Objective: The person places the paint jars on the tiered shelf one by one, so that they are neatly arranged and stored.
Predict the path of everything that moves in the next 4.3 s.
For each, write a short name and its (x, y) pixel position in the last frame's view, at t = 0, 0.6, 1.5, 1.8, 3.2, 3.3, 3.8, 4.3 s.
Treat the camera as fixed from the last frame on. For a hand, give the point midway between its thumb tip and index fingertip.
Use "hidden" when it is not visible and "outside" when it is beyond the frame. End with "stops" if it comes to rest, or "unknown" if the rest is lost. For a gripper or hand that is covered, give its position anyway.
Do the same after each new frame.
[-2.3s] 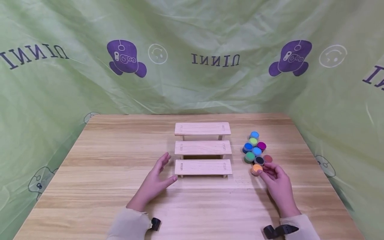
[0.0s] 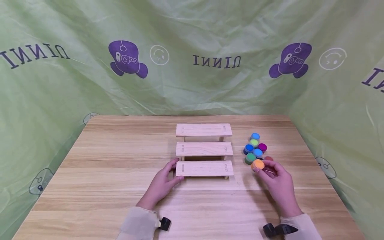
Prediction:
orange paint jar: (258, 165) (252, 161) (234, 156) (229, 154) (203, 140) (201, 138) (192, 136) (189, 133)
right hand: (260, 165) (254, 161) (235, 156) (230, 155) (203, 141) (201, 140) (192, 137) (188, 133)

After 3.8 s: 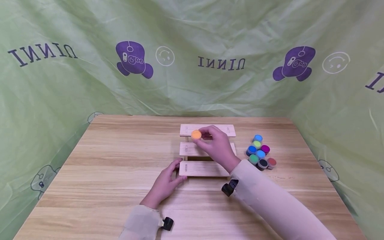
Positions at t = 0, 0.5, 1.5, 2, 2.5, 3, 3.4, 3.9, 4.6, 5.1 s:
orange paint jar: (196, 136) (193, 133) (188, 126) stops
right hand: (196, 137) (192, 133) (187, 127) (187, 126) (188, 127) (191, 128) (197, 130) (203, 132) (215, 133) (227, 135)

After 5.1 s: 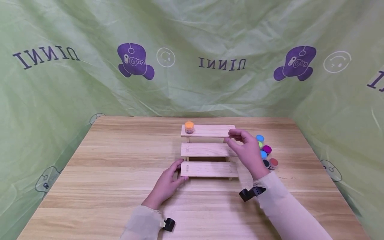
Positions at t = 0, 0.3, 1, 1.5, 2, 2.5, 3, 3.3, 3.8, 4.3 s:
right hand: (228, 135) (239, 136) (258, 138) (270, 143) (275, 149) (276, 153) (275, 156) (274, 158) stops

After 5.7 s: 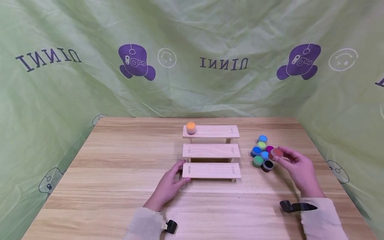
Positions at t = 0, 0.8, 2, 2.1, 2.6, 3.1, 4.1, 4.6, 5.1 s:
reddish-brown paint jar: (276, 154) (265, 148) (246, 138) (245, 137) (237, 134) (232, 132) (219, 130) (216, 129) (213, 129)
right hand: (279, 152) (267, 146) (246, 137) (245, 136) (237, 133) (232, 131) (219, 128) (214, 128) (212, 128)

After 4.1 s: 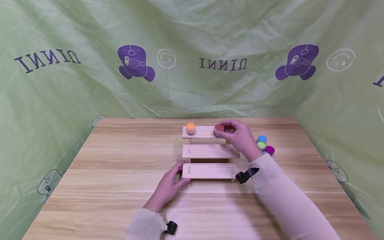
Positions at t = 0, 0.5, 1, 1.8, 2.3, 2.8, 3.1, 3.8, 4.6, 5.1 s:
right hand: (218, 129) (214, 128) (211, 129) (212, 129) (211, 129) (212, 128) (214, 128) (221, 131) (233, 136) (240, 139)

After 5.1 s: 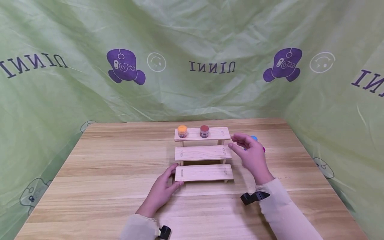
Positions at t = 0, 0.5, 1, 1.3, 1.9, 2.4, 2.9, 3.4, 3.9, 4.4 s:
right hand: (231, 140) (239, 144) (245, 147) (250, 150) (257, 154) (259, 157) (262, 159) stops

